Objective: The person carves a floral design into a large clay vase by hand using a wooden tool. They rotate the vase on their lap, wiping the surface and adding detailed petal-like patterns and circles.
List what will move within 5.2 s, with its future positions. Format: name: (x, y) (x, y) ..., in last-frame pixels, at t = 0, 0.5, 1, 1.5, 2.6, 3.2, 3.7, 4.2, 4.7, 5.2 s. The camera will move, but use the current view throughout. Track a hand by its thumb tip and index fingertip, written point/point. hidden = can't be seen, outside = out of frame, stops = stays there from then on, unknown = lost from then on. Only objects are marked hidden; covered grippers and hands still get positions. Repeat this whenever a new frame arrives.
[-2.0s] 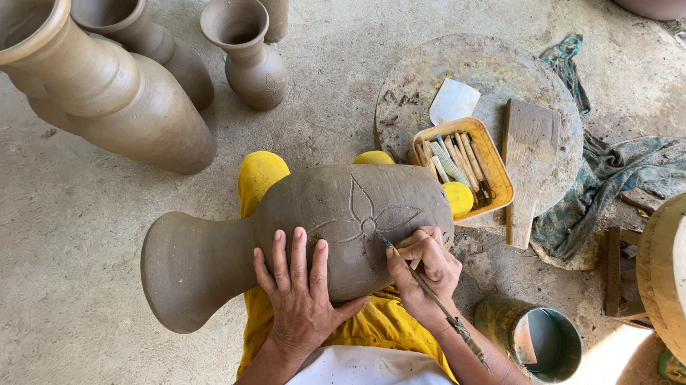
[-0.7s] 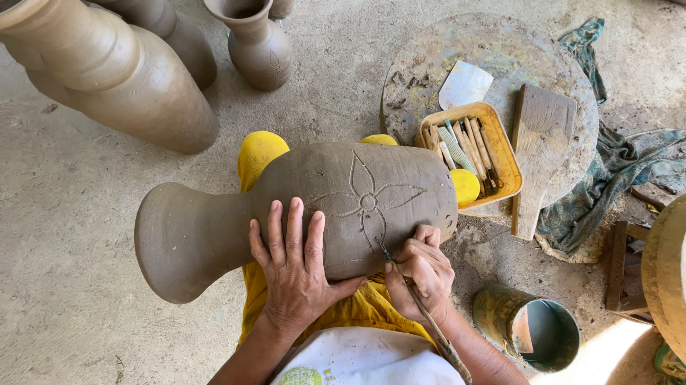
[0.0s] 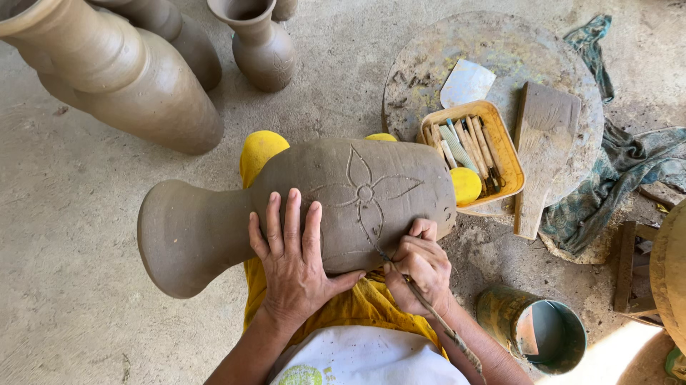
clay vase with carved flowers: (309, 212) (312, 215) (309, 219) (310, 222) (313, 219) (311, 216) (312, 219) (313, 218) (317, 218) (326, 243)
thin wooden carving tool: (432, 312) (395, 326) (468, 273) (459, 270) (449, 288) (443, 312) (414, 278) (476, 219) (430, 168) (452, 197)
left hand: (364, 274)/(313, 203) (360, 262)/(316, 208) (368, 280)/(311, 215) (368, 281)/(314, 223) (368, 277)/(315, 218) (366, 277)/(315, 214) (366, 283)/(306, 223) (422, 265)/(420, 219) (289, 283)/(297, 256) (273, 284)/(297, 257)
right hand: (391, 260)/(404, 271) (357, 331)/(358, 297) (421, 218)/(417, 206) (395, 226)/(408, 234) (392, 234)/(405, 247) (387, 250)/(404, 262) (368, 238)/(374, 196) (476, 193)/(439, 167) (383, 149)/(390, 140) (395, 180)/(380, 183)

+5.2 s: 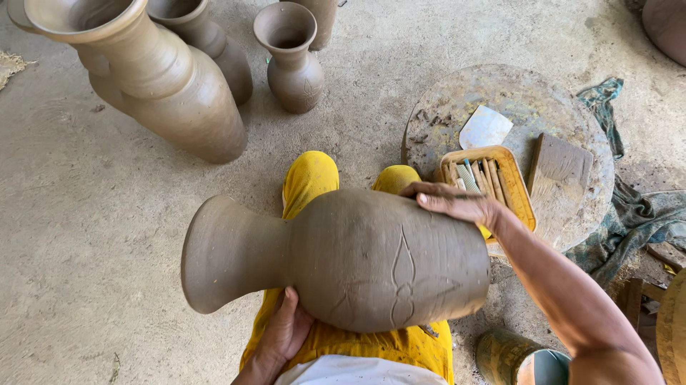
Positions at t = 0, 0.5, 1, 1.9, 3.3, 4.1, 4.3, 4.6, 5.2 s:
clay vase with carved flowers: (341, 258) (362, 202) (374, 196) (362, 191) (358, 187) (360, 188) (362, 181) (359, 187) (362, 193)
thin wooden carving tool: (470, 226) (490, 258) (452, 256) (451, 228) (455, 234) (458, 247) (476, 249) (463, 282) (447, 289)
left hand: (287, 293)/(308, 269) (320, 163)/(316, 153) (364, 158)/(346, 143) (322, 178)/(314, 149) (291, 173)/(309, 158) (361, 289)/(373, 253) (349, 314)/(358, 305) (317, 244)/(293, 191) (303, 191)/(302, 158)
right hand: (417, 204)/(399, 205) (460, 217)/(442, 199) (439, 226)/(445, 200) (433, 185)/(420, 171) (437, 196)/(422, 180) (436, 205)/(426, 181) (466, 209)/(440, 194) (457, 244)/(441, 229) (439, 245)/(428, 226)

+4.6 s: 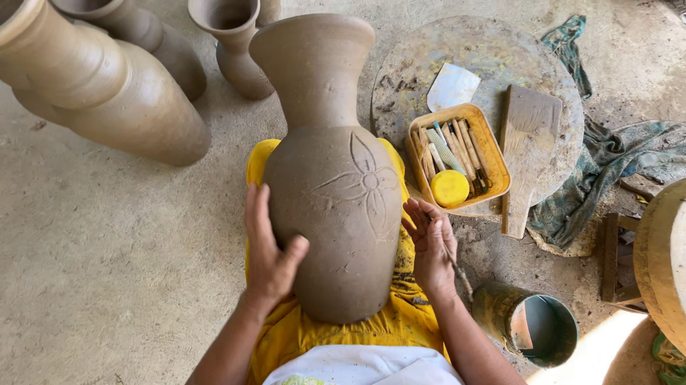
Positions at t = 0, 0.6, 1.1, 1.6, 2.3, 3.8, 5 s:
thin wooden carving tool: (450, 257) (435, 267) (479, 287) (431, 301) (427, 223) (375, 318) (377, 316)
left hand: (294, 245)/(262, 192) (270, 192)/(267, 155) (320, 254)/(268, 190) (296, 233)/(260, 175) (274, 182)/(269, 149) (340, 255)/(285, 195) (350, 246)/(292, 189)
right hand: (440, 219)/(422, 206) (422, 224)/(409, 205) (460, 251)/(435, 220) (415, 258)/(407, 236) (407, 186)/(395, 168) (351, 282)/(358, 276) (352, 274)/(359, 270)

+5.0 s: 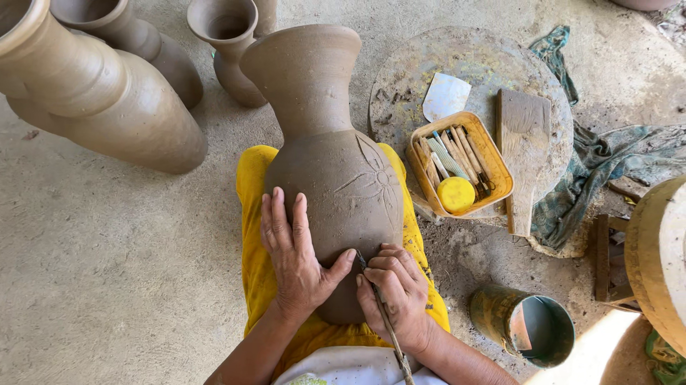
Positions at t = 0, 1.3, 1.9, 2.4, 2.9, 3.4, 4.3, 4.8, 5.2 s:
thin wooden carving tool: (386, 319) (389, 320) (386, 320) (384, 316) (377, 320) (375, 323) (412, 319) (426, 301) (425, 299)
left hand: (357, 250)/(299, 194) (302, 190)/(282, 146) (307, 188)/(281, 147) (307, 188)/(280, 150) stops
right hand: (360, 277)/(367, 273) (360, 271)/(366, 273) (357, 269)/(363, 273) (360, 264)/(367, 272) (358, 266)/(366, 276) (354, 271)/(359, 277) (373, 276)/(375, 282) (372, 268)/(375, 266) (371, 264)/(373, 263)

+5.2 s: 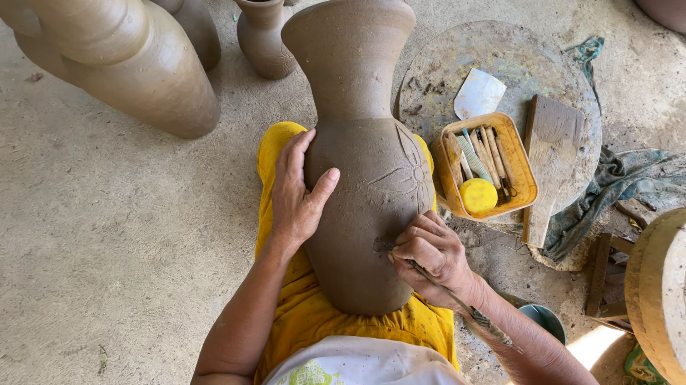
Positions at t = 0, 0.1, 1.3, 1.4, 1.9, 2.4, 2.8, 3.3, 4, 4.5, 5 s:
thin wooden carving tool: (451, 296) (453, 297) (418, 321) (418, 322) (465, 304) (448, 309) (449, 299) (449, 305) (418, 312) (434, 317) (445, 318)
left hand: (338, 171)/(310, 131) (338, 172)/(310, 131) (337, 170)/(307, 131) (334, 169)/(306, 130) (392, 305)/(392, 301) (353, 171)/(336, 124) (353, 172)/(334, 127) stops
right hand: (396, 256)/(402, 255) (399, 254)/(406, 254) (387, 264)/(398, 277) (386, 264)/(397, 276) (412, 253)/(426, 253) (393, 256)/(394, 254) (396, 250)/(400, 249) (397, 251)/(404, 254) (379, 256)/(388, 264) (392, 267)/(395, 269) (412, 284)/(418, 275)

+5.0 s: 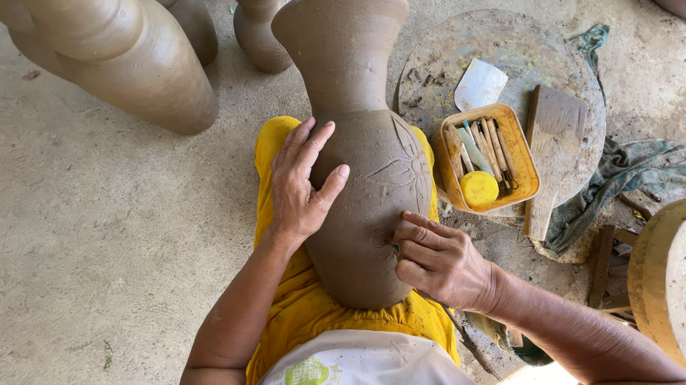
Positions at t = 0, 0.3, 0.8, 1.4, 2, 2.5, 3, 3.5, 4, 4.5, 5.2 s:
thin wooden carving tool: (445, 312) (482, 239) (445, 288) (453, 282) (470, 274) (440, 252) (402, 196) (377, 192) (375, 198) (380, 183) (420, 154)
left hand: (346, 167)/(326, 124) (386, 291)/(401, 263) (354, 180)/(341, 133) (356, 182)/(344, 137) (354, 194)/(335, 143) (334, 183)/(316, 145) (326, 158)/(311, 121) (326, 156)/(312, 120) (328, 158)/(313, 121) stops
right hand: (412, 279)/(417, 270) (424, 223)/(431, 218) (385, 253)/(383, 244) (395, 244)/(400, 242) (406, 258)/(414, 257) (401, 252)/(404, 244) (374, 233)/(369, 219) (368, 232)/(361, 218) (366, 229)/(359, 216) (369, 217)/(362, 202) (374, 193)/(388, 186)

